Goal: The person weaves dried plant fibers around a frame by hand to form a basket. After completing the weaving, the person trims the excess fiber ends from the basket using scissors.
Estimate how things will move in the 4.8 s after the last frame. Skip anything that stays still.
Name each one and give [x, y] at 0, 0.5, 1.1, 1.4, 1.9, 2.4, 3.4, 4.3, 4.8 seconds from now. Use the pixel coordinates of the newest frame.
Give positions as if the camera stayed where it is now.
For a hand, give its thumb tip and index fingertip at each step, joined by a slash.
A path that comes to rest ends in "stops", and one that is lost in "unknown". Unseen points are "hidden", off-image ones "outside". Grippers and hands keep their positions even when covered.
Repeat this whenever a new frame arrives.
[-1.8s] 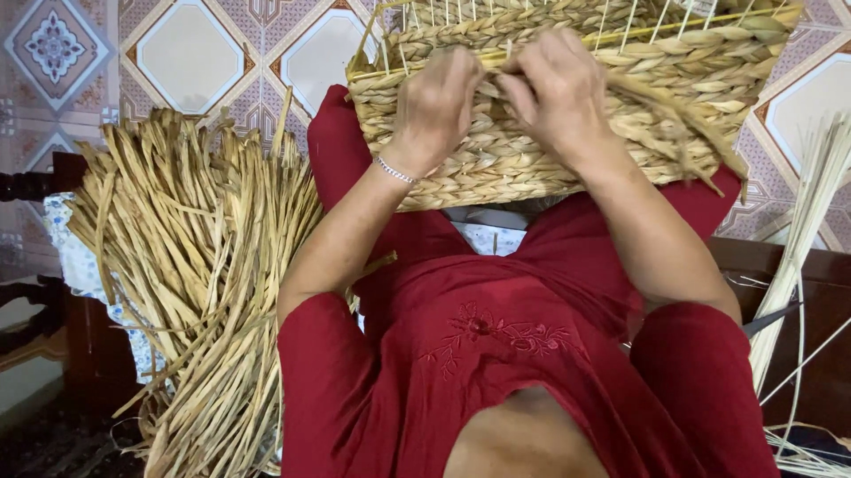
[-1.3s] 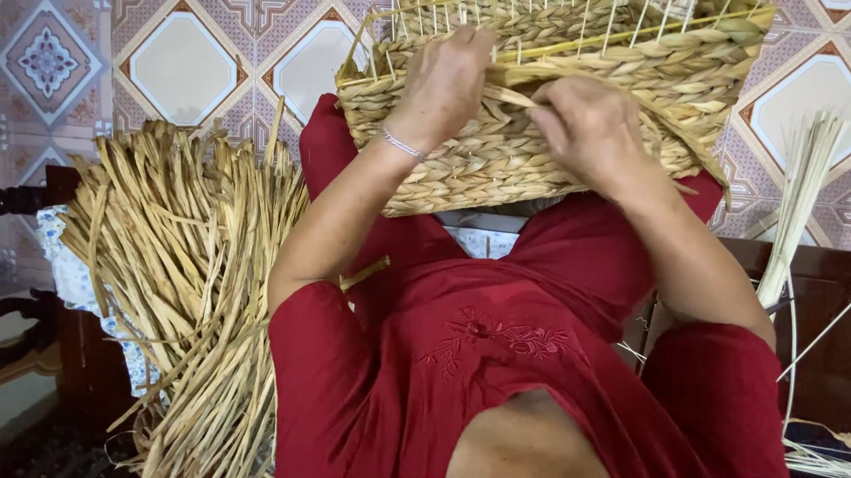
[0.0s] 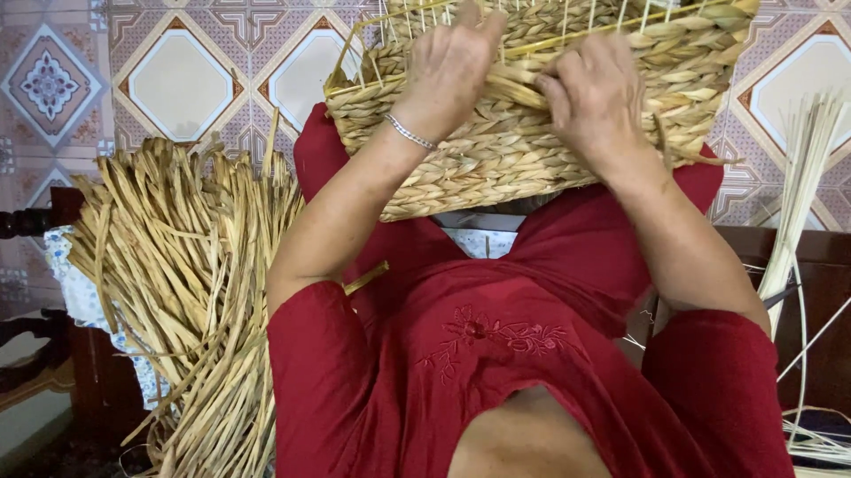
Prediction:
dried fiber weaving strands: [558, 96] [564, 91] [552, 96] [553, 108] [576, 101] [593, 118] [518, 98] [511, 100] [477, 54]
left hand: [474, 51]/[483, 34] [474, 84]/[502, 60] [498, 77]/[492, 78] [490, 58]/[486, 61] [500, 58]/[493, 51] [506, 49]/[500, 43] [501, 65]/[501, 57] [501, 83]/[506, 82] unknown
right hand: [536, 77]/[553, 81] [522, 79]/[540, 72] [526, 62]/[553, 55] [526, 76]/[551, 86] [564, 149]/[598, 126] [647, 159]/[651, 148] [513, 98]/[514, 81] [507, 101]/[505, 90] [508, 105]/[507, 80]

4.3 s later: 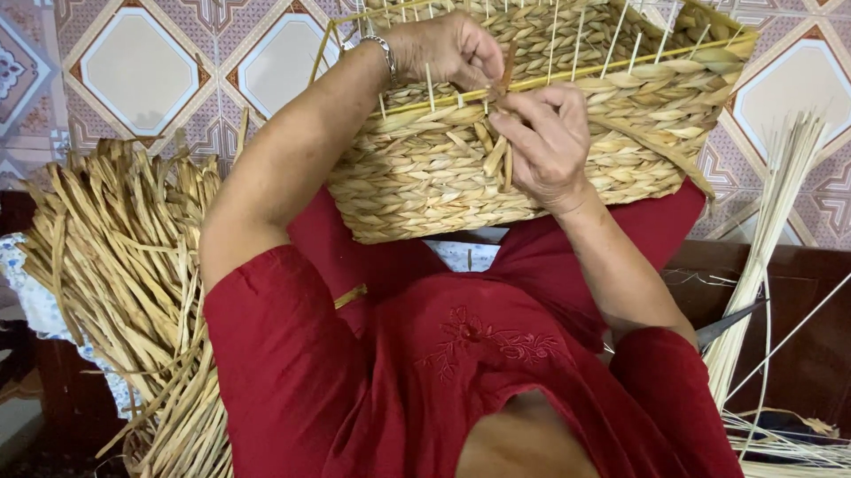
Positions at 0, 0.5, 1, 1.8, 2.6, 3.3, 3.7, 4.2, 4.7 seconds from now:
dried fiber weaving strands: [503, 113] [469, 69] [483, 62] [557, 48] [557, 60] [533, 35] [512, 44] [486, 44] [415, 33]
right hand: [499, 119]/[498, 110] [500, 123]/[500, 101] [489, 120]/[484, 95] [497, 131]/[500, 125] [566, 137]/[566, 130] [568, 137]/[568, 126] [566, 136]/[565, 128] [564, 137]/[563, 128] [559, 129]/[569, 113]

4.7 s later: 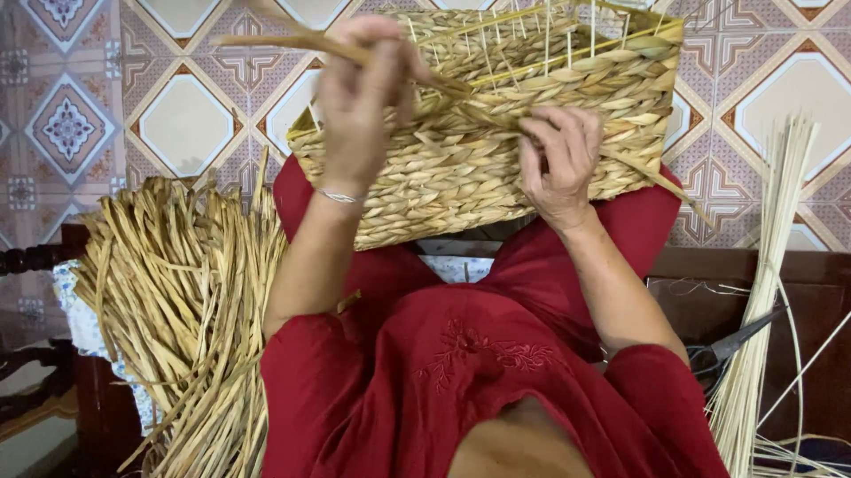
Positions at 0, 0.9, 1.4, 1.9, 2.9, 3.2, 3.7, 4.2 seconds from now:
rectangular woven basket: [492, 125] [476, 126] [460, 117] [456, 118] [459, 121] stops
dried fiber weaving strands: [379, 61] [616, 74] [592, 129] [562, 126] [560, 115] [571, 121] [577, 140] [559, 123]
left hand: [385, 47]/[391, 40] [316, 158]/[290, 144] [298, 123]/[269, 104] [457, 81]/[453, 65] [499, 112]/[495, 95] [485, 105]/[480, 93] [487, 73]/[496, 59] [497, 126]/[511, 99]
right hand: [521, 137]/[523, 120] [627, 67]/[673, 24] [609, 119]/[664, 80] [557, 179]/[566, 181] [559, 80]/[555, 78] [529, 90]/[549, 88] [513, 145]/[539, 117] [546, 98]/[542, 93]

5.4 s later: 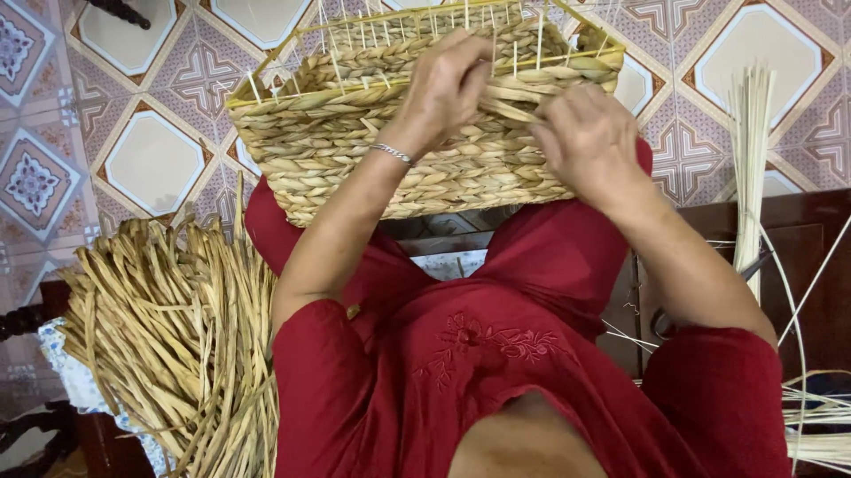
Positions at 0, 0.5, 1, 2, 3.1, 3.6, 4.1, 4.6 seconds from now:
dried fiber weaving strands: [532, 104] [556, 76] [538, 94] [550, 74] [560, 97] [568, 87] [574, 108] [574, 116]
left hand: [472, 67]/[486, 51] [497, 96]/[500, 70] [486, 66]/[483, 58] [523, 95]/[518, 74] [511, 67]/[526, 54] [538, 86]/[542, 54] [520, 54]/[532, 32] [521, 75]/[545, 48]
right hand: [536, 124]/[554, 115] [561, 56]/[558, 54] [539, 83]/[556, 75] [566, 57]/[566, 58] [565, 133]/[583, 129] [596, 61]/[606, 64] [582, 94]/[591, 101] [571, 133]/[577, 107]

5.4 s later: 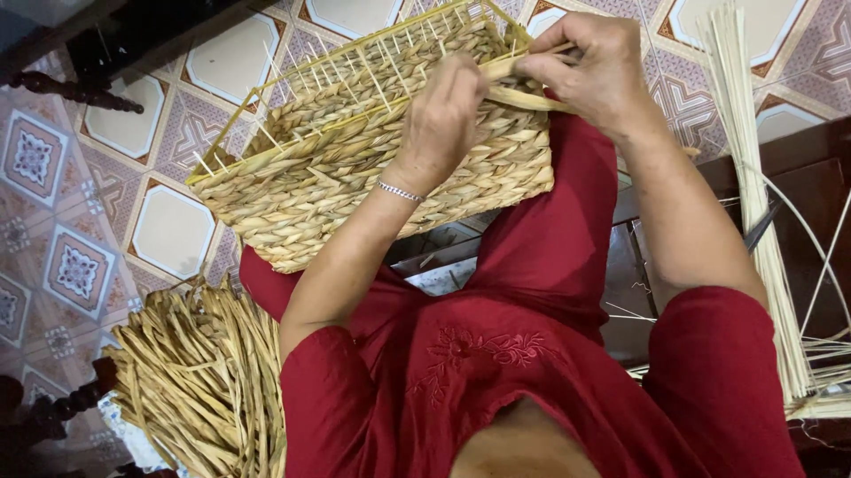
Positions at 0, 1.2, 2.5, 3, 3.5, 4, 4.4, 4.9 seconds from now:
dried fiber weaving strands: [525, 77] [549, 68] [531, 89] [537, 85] [536, 63] [528, 67] [525, 63] [529, 83]
left hand: [480, 83]/[476, 76] [475, 64]/[502, 43] [488, 74]/[488, 78] [495, 56]/[491, 52] [501, 78]/[504, 74] [509, 101]/[507, 94] [493, 41]/[482, 51] [500, 82]/[516, 68]
right hand: [525, 59]/[534, 53] [535, 70]/[553, 66] [525, 58]/[541, 60] [538, 95]/[542, 85] [533, 72]/[534, 63] [524, 75]/[527, 69] [509, 102]/[519, 73] [500, 114]/[518, 72]

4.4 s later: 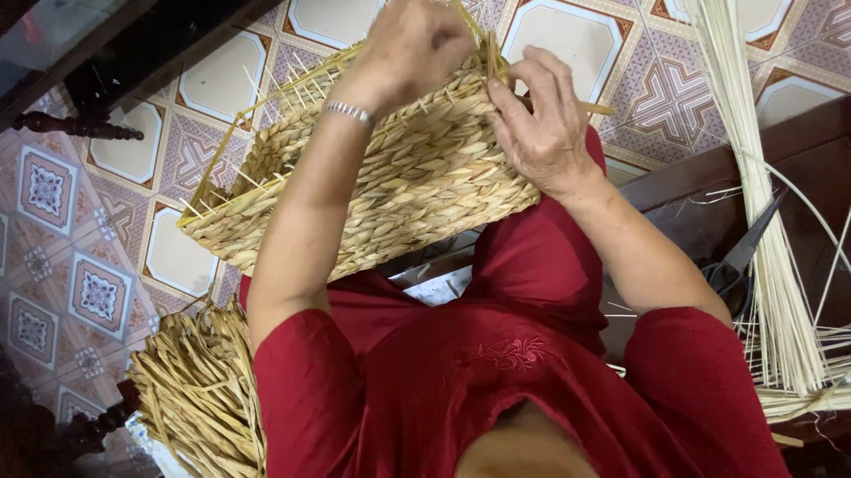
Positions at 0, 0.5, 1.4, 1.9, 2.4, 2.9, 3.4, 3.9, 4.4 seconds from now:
dried fiber weaving strands: [500, 69] [508, 88] [504, 91] [507, 105] [505, 108] [505, 97] [499, 94] [511, 93] [518, 84]
left hand: [467, 49]/[457, 60] [479, 89]/[494, 73] [487, 78]/[485, 81] [490, 82]/[487, 82] [488, 80]/[482, 84] [470, 55]/[477, 77] [481, 103]/[483, 95] [503, 79]/[485, 89] [512, 61]/[488, 79]
right hand: [489, 110]/[493, 82] [481, 122]/[493, 81] [517, 81]/[514, 73] [514, 79]/[511, 78] [511, 84]/[505, 78] [518, 63]/[522, 70] [505, 63]/[506, 68] [524, 50]/[520, 66] [557, 44]/[532, 58]

